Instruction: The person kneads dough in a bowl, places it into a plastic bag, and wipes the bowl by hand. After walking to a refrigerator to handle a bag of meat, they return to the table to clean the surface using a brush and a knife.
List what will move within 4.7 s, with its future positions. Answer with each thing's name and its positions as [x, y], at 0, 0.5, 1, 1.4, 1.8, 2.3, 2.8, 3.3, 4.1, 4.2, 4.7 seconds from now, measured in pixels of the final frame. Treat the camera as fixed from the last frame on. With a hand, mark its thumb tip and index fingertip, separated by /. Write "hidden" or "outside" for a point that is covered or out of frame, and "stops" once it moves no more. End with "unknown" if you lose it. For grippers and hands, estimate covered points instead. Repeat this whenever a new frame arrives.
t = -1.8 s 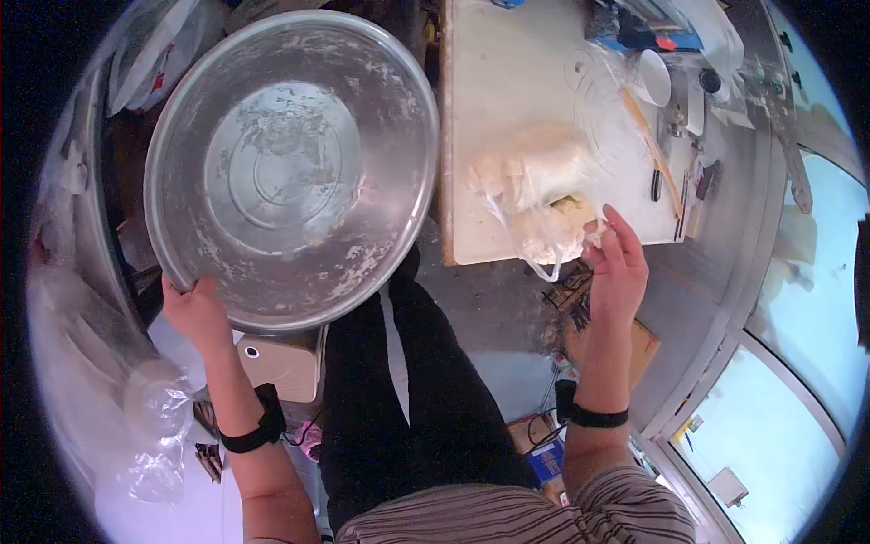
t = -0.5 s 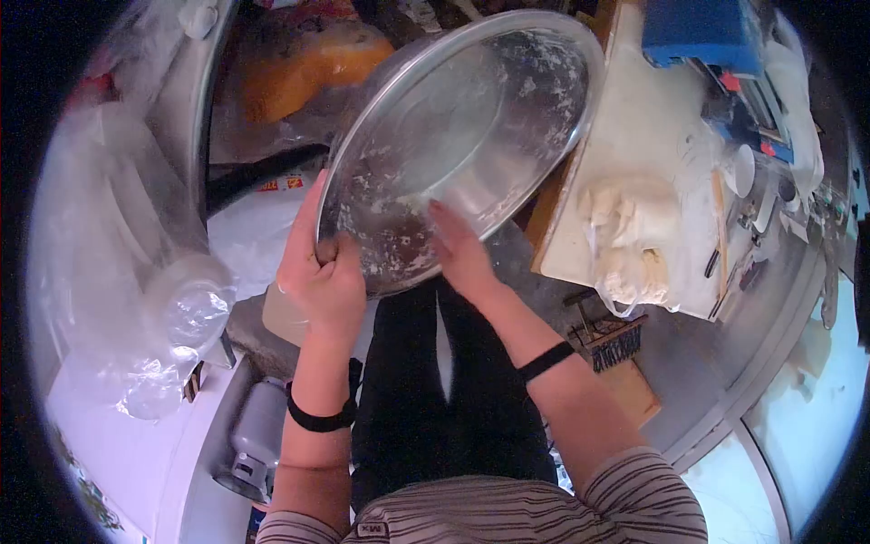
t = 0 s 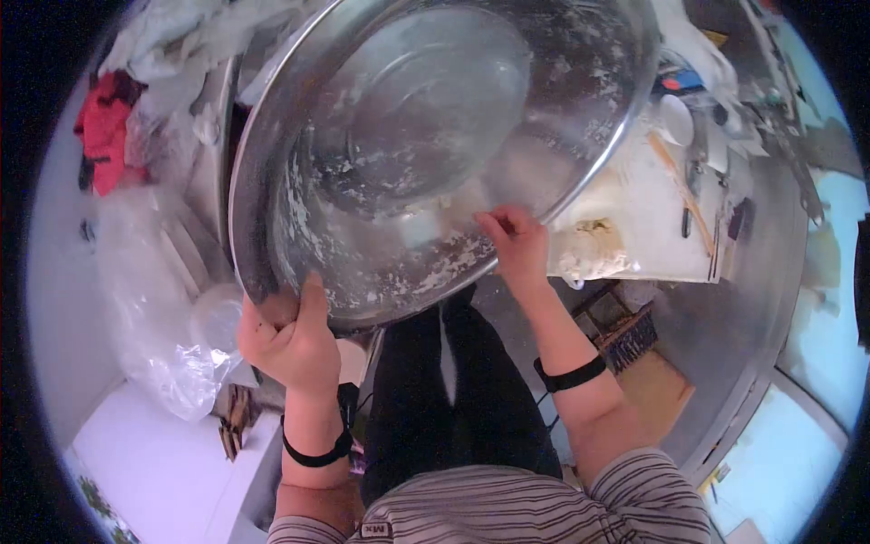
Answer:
large stainless steel bowl: [438, 150] [680, 236] [717, 266] [747, 264] [723, 277] [744, 265] [754, 284] [753, 288] [431, 124] [390, 143] [395, 174]
left hand: [308, 273]/[283, 253] [509, 408]/[528, 340] [631, 420]/[729, 376] [719, 395]/[793, 370] [711, 384]/[757, 364] [758, 400]/[812, 381] [748, 449]/[812, 414] [751, 445]/[811, 412] [306, 228]/[273, 165] [282, 227]/[263, 196] [333, 240]/[326, 234]
right hand: [483, 224]/[489, 218] [583, 247]/[588, 246] [671, 304]/[674, 298] [651, 349]/[654, 347] [631, 371]/[633, 368] [665, 325]/[677, 308] [605, 322]/[646, 267] [616, 263]/[650, 232] [624, 311]/[626, 312] [623, 301]/[631, 298] [577, 274]/[615, 246]

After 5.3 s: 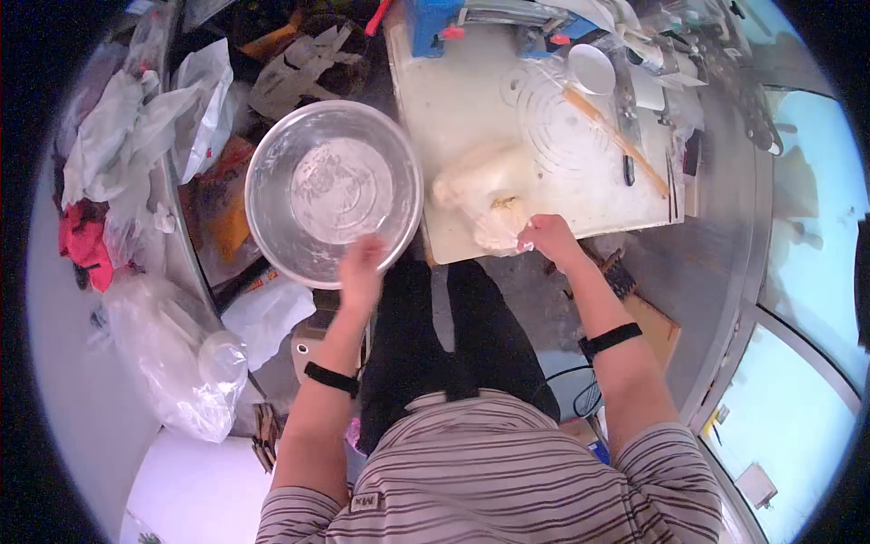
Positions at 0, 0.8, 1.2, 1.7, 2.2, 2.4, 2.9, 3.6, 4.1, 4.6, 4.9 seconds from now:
plastic bag of dough: [489, 196] [515, 222] [517, 220] [507, 192] [496, 194] [493, 197] [499, 196] [491, 197] [495, 193] [516, 286] [507, 391]
left hand: [378, 258]/[372, 242] [466, 174]/[471, 184] [507, 187]/[512, 190] [551, 191]/[555, 195] [503, 225]/[487, 230] [478, 208]/[473, 217] [513, 194]/[518, 178] [481, 197]/[484, 200] [517, 277]/[522, 249] [342, 306]/[337, 298] [410, 292]/[405, 288]
right hand: [517, 238]/[529, 242] [633, 166]/[613, 166] [589, 191]/[577, 197] [549, 189]/[523, 197] [542, 197]/[544, 193] [537, 188]/[544, 183] [554, 175]/[560, 190] [545, 190]/[542, 195] [541, 207]/[540, 215] [564, 354]/[559, 356] [512, 436]/[509, 440]

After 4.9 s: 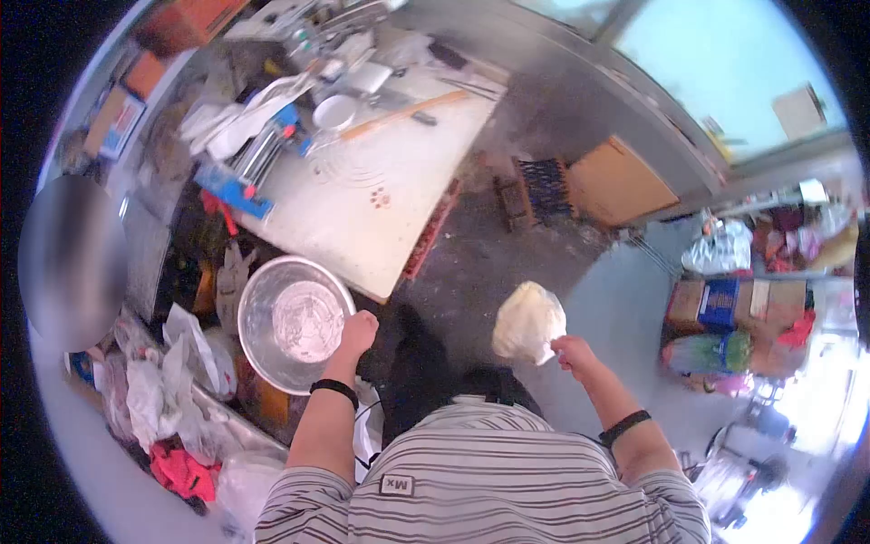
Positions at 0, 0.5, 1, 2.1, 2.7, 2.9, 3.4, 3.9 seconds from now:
plastic bag of dough: [529, 324] [595, 429] [608, 473] [706, 467] [702, 465] [711, 462] [737, 444] [761, 421]
left hand: [372, 327]/[371, 328] [449, 330]/[444, 327] [641, 279]/[641, 281] [732, 384]/[731, 382] [747, 395]/[746, 394] [751, 396]/[750, 396] [773, 390]/[772, 390] [770, 354]/[769, 354]
right hand: [549, 345]/[552, 349] [598, 431]/[593, 434] [606, 491]/[604, 486] [701, 483]/[703, 483] [699, 475]/[699, 474] [709, 472]/[708, 471] [736, 457]/[736, 457] [761, 428]/[760, 427]

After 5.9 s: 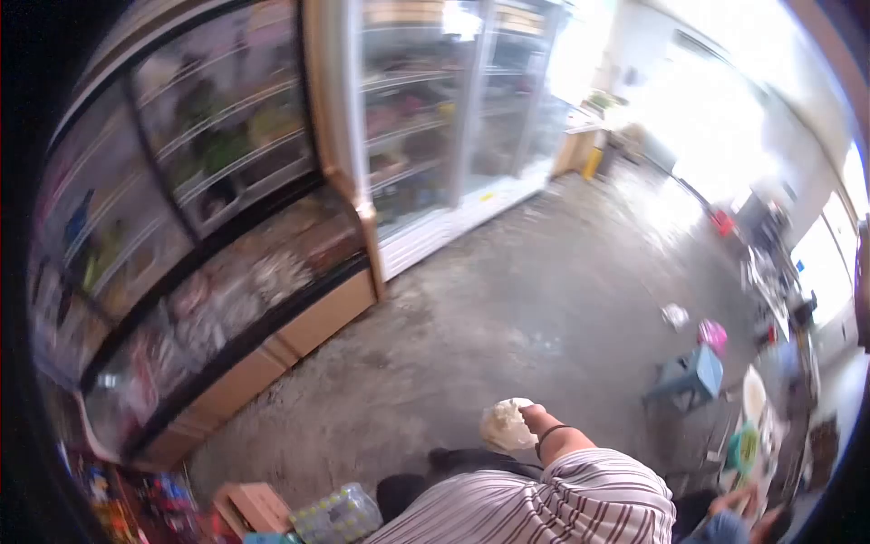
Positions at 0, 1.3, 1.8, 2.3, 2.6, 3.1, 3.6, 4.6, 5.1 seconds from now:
plastic bag of dough: [507, 424] [213, 377] [212, 423] [183, 433] [170, 437] [136, 420] [99, 384] [117, 411] [99, 404]
sliding glass refrigerator lid: [160, 356] [160, 356] [160, 356] [160, 356] [160, 356] [169, 358] [165, 335] stops
left hand: [308, 540]/[309, 543] [109, 454]/[110, 452] [98, 414]/[97, 417] unknown
right hand: [521, 412]/[523, 418] [220, 364]/[224, 365] [219, 405]/[226, 404] unknown

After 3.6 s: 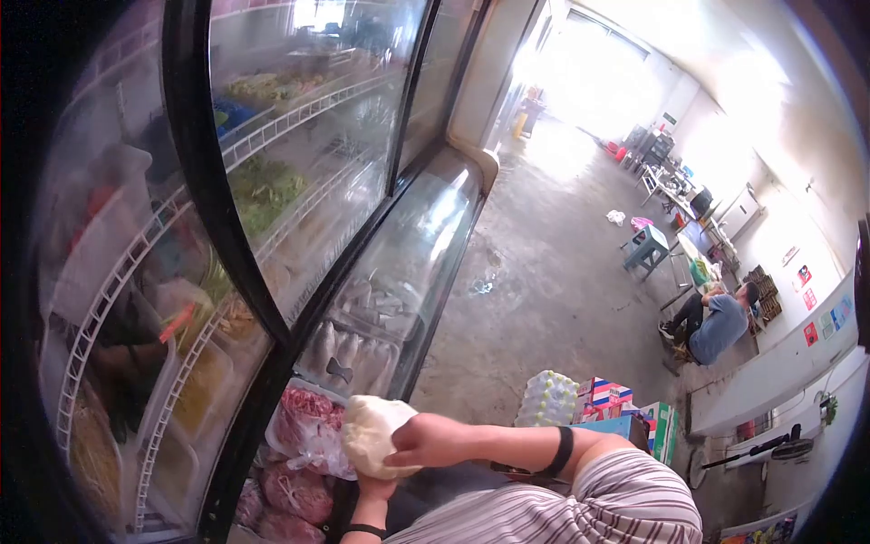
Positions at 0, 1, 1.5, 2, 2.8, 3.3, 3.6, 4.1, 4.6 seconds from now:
plastic bag of dough: [378, 435] [354, 483] [367, 487] [369, 489] [375, 494] [365, 500] [355, 518] [277, 507] [262, 494]
left hand: [387, 452]/[383, 430] [350, 504]/[358, 487] [339, 494]/[358, 469] [345, 495]/[361, 469] [354, 477]/[371, 455] [353, 519]/[364, 499] [368, 540]/[369, 523] [292, 522]/[289, 506] [266, 504]/[253, 503]
right hand: [390, 461]/[414, 454] [337, 511]/[356, 499] [337, 501]/[353, 493] [338, 498]/[356, 490] [361, 503]/[367, 494] [348, 505]/[357, 499] [335, 521]/[342, 516] [276, 523]/[275, 517] [284, 500]/[272, 497]

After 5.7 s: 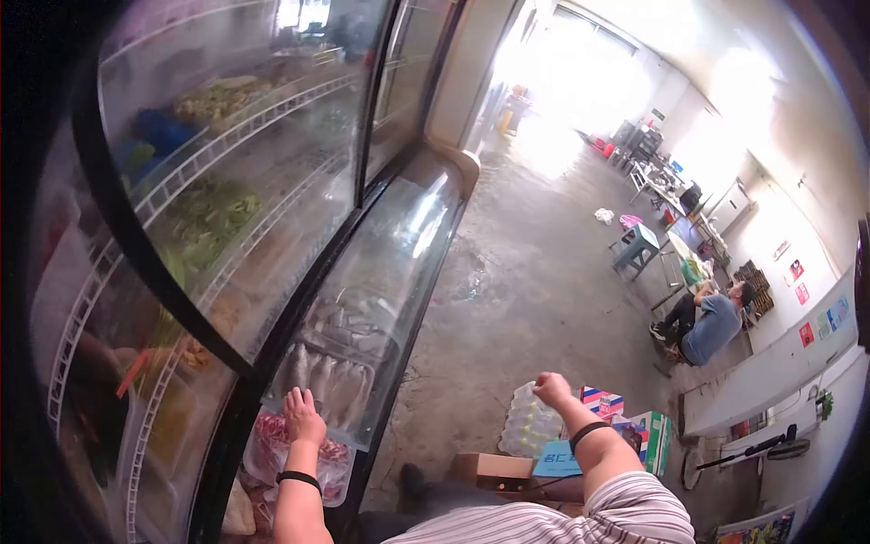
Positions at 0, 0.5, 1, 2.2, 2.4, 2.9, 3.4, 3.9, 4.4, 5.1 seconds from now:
sliding glass refrigerator lid: [351, 340] [346, 350] [306, 432] [310, 433] [310, 433] [310, 433] hidden hidden hidden hidden
left hand: [318, 412]/[309, 391] [320, 406]/[320, 405] [286, 510]/[282, 510] [251, 515]/[253, 524] [329, 441]/[331, 459] [458, 245]/[491, 257] [530, 234]/[536, 241] [492, 225]/[479, 238] [574, 238]/[563, 244] [665, 251]/[663, 261]
right hand: [534, 389]/[537, 385] [544, 441]/[547, 434] [543, 477]/[540, 474] [534, 456]/[535, 451] [547, 438]/[547, 438] [570, 457]/[568, 459] [587, 380]/[588, 377] [583, 399]/[583, 402] [642, 351]/[639, 354] [675, 326]/[676, 330]

